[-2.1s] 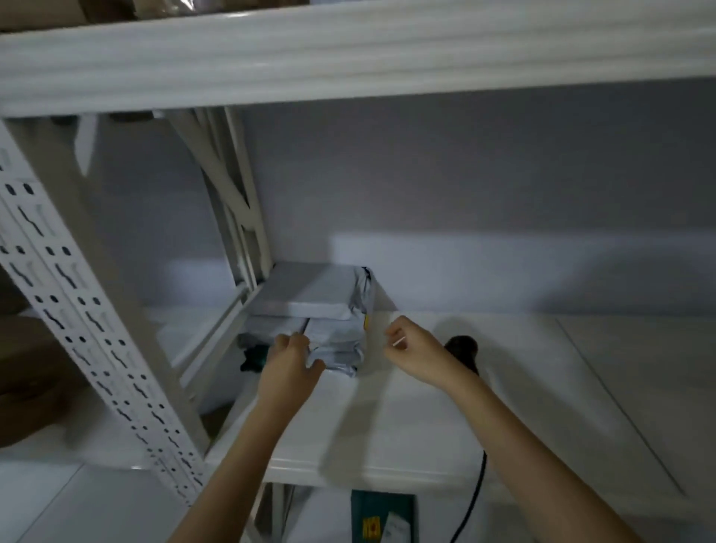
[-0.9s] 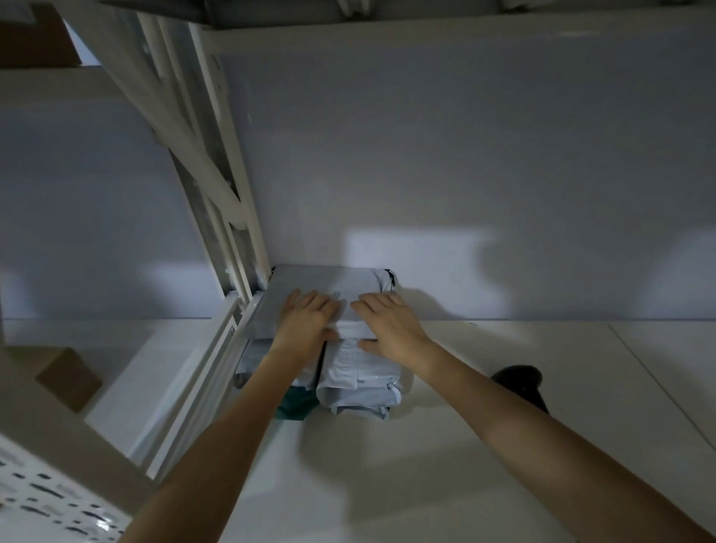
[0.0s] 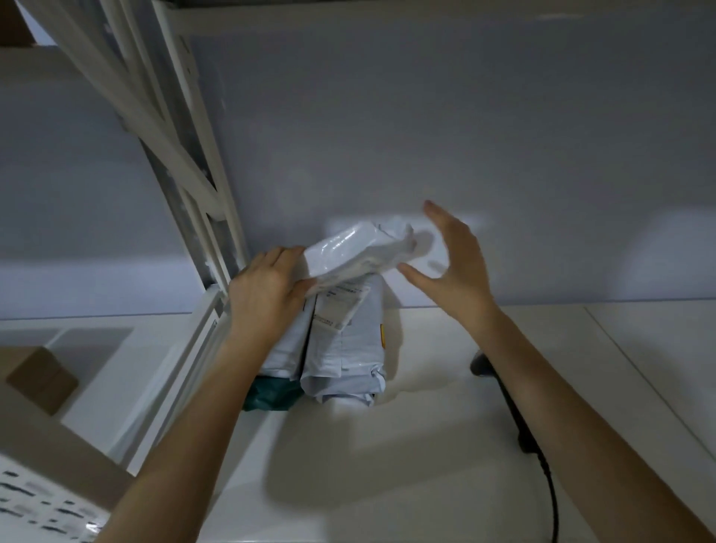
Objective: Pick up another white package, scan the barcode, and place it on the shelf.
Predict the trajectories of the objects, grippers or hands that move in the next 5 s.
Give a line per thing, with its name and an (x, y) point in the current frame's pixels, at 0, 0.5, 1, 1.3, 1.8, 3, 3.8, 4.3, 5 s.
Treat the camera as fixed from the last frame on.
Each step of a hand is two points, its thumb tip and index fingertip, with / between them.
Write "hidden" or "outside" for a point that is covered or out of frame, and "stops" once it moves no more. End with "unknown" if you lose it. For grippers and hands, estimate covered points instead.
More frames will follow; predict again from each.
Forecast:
large white mailer package: (349, 252) (405, 293) (452, 338) (473, 377) (441, 382) (420, 349) (414, 360) (412, 363) (414, 357)
black corded barcode scanner: (506, 397) (506, 397) (506, 397) (506, 397) (506, 397) (618, 359) (540, 384) (533, 383) (535, 373)
left hand: (310, 279)/(298, 251) (358, 281)/(358, 283) (435, 314)/(399, 226) (488, 341)/(480, 298) (438, 346)/(403, 342) (387, 331)/(384, 337) (387, 339)/(379, 344) (390, 345)/(376, 344) (387, 342)/(376, 349)
right hand: (397, 263)/(420, 208) (450, 305)/(434, 297) (479, 349)/(473, 328) (481, 351)/(477, 326) (558, 298)/(559, 305) (600, 387)/(613, 391) (573, 418)/(566, 410) (570, 419)/(562, 410) (520, 362)/(527, 371)

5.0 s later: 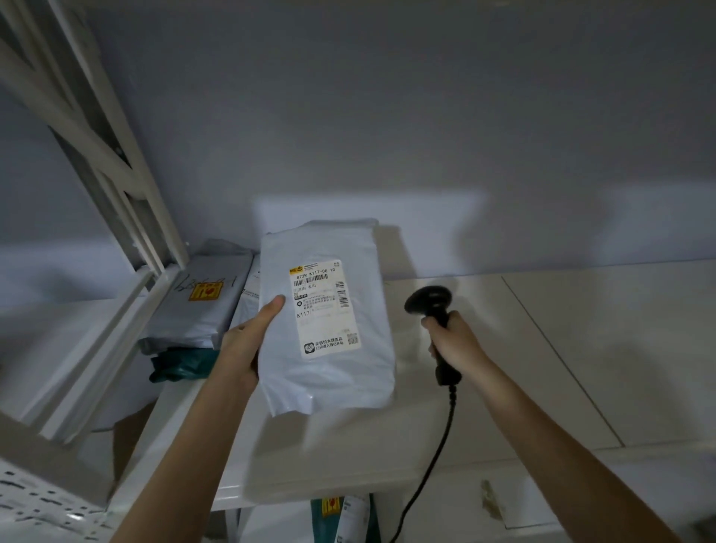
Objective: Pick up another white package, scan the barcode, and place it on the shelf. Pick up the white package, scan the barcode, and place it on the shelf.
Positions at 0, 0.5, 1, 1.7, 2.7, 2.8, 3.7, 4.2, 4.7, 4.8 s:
large white mailer package: (324, 317) (329, 328) (343, 326) (413, 462) hidden hidden outside outside outside hidden
black corded barcode scanner: (437, 328) (419, 350) stops
left hand: (290, 301)/(288, 311) (294, 311)/(286, 323) (281, 321)/(293, 325) outside/(279, 499) unknown
right hand: (422, 319)/(430, 327) (401, 337)/(420, 345) (403, 388)/(392, 322) outside unknown

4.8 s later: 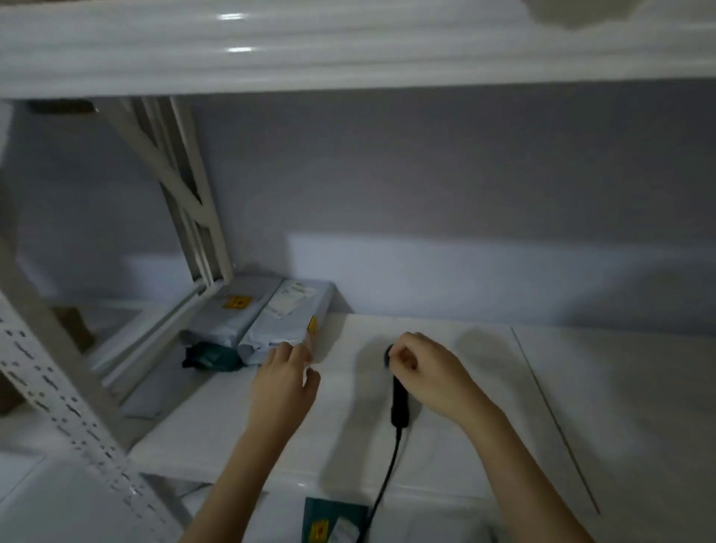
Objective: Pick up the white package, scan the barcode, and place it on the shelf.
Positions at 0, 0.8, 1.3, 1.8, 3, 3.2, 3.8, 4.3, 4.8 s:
medium white mailer package: (288, 318) (283, 314) (295, 308) (312, 338) (332, 337) (330, 335) (331, 337) (336, 350) (369, 355)
black corded barcode scanner: (399, 397) (399, 397) (399, 397) (399, 397) (340, 327) (330, 332) (324, 333) (397, 359) (409, 363)
left hand: (305, 379)/(303, 368) (252, 342)/(248, 337) (259, 328)/(252, 319) (295, 346)/(295, 334) (333, 356)/(325, 347) (335, 360)/(326, 349) (335, 364)/(326, 350) (323, 363)/(323, 349) (341, 351)/(332, 339)
right hand: (393, 359)/(395, 361) (298, 325)/(303, 337) (315, 321)/(317, 339) (334, 365)/(335, 359) (333, 332)/(335, 334) (324, 335)/(325, 340) (322, 339)/(324, 346) (405, 352)/(407, 366) (407, 376)/(407, 382)

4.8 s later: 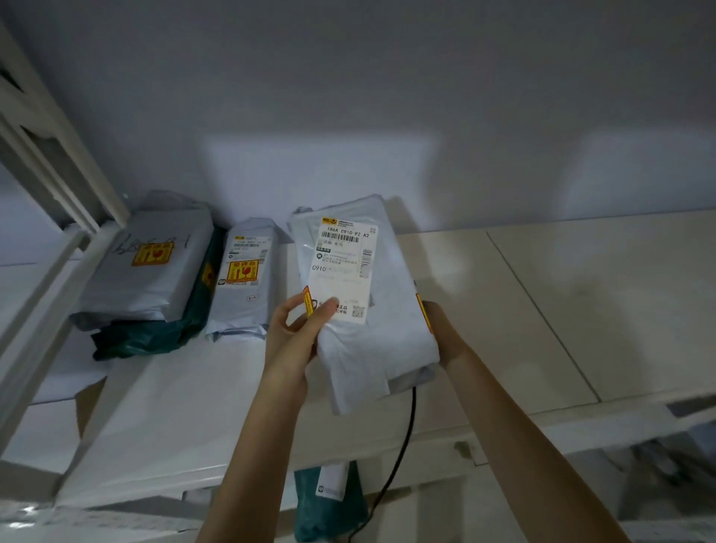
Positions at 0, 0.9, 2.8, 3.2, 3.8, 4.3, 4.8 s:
medium white mailer package: (364, 300) (594, 307) hidden hidden hidden outside hidden
left hand: (335, 306)/(314, 290) (703, 418)/(585, 294) unknown
right hand: (405, 313)/(412, 322) outside/(672, 264) unknown

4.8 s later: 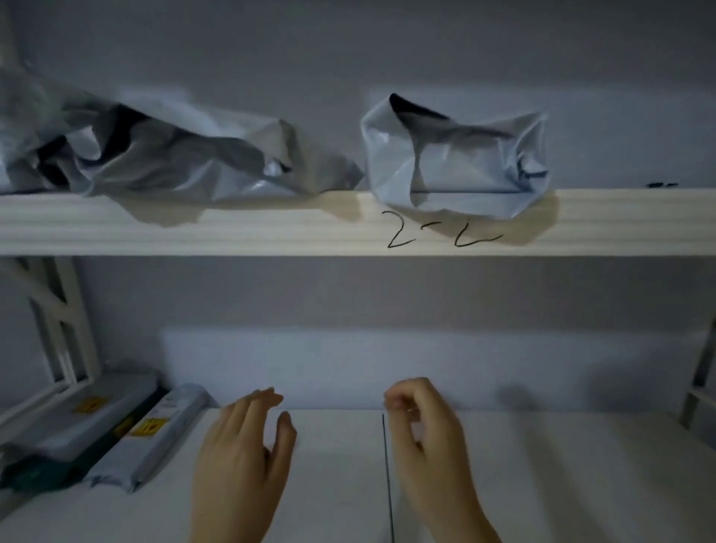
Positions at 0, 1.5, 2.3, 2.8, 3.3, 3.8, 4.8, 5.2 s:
narrow white package with fragile sticker: (151, 436) (139, 423) (147, 438) (155, 441) (173, 440) (180, 428) (181, 451) (199, 451)
black corded barcode scanner: (234, 466) (234, 466) (234, 466) (234, 466) (241, 483) (167, 439) (246, 476) (256, 457)
left hand: (289, 414)/(286, 410) (145, 467)/(101, 452) (138, 488)/(114, 467) (155, 439)/(162, 434) (170, 443)/(176, 436) (180, 441)/(182, 431) (174, 445)/(178, 444) (191, 430)/(185, 434)
right hand: (390, 398)/(381, 405) (143, 462)/(137, 465) (153, 447)/(158, 454) (159, 458)/(171, 447) (227, 476)/(225, 488) (150, 435)/(148, 442) (236, 458)/(234, 468) (245, 458)/(242, 479)

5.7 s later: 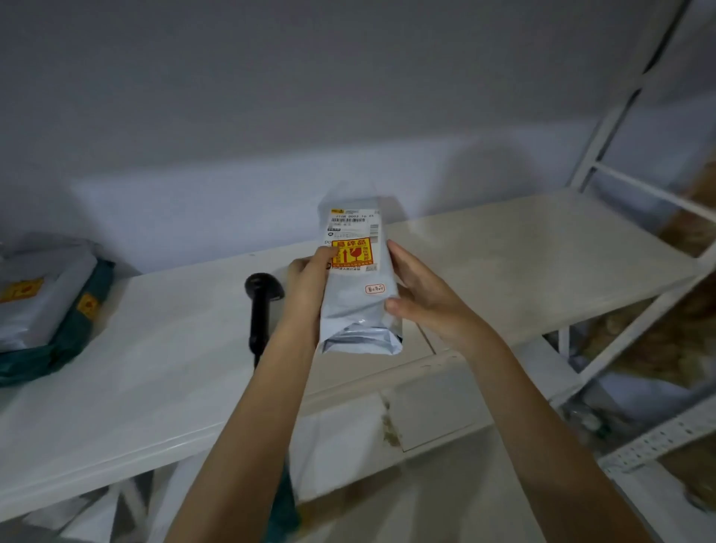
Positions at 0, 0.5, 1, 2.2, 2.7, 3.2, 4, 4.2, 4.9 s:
narrow white package with fragile sticker: (358, 277) (568, 211) outside outside outside outside hidden hidden hidden
left hand: (336, 250)/(336, 259) (570, 251)/(524, 198) outside unknown
right hand: (373, 303)/(376, 246) (642, 222)/(602, 176) outside outside outside outside (330, 322)/(338, 336) (264, 374)/(270, 388) (156, 327)/(147, 338)

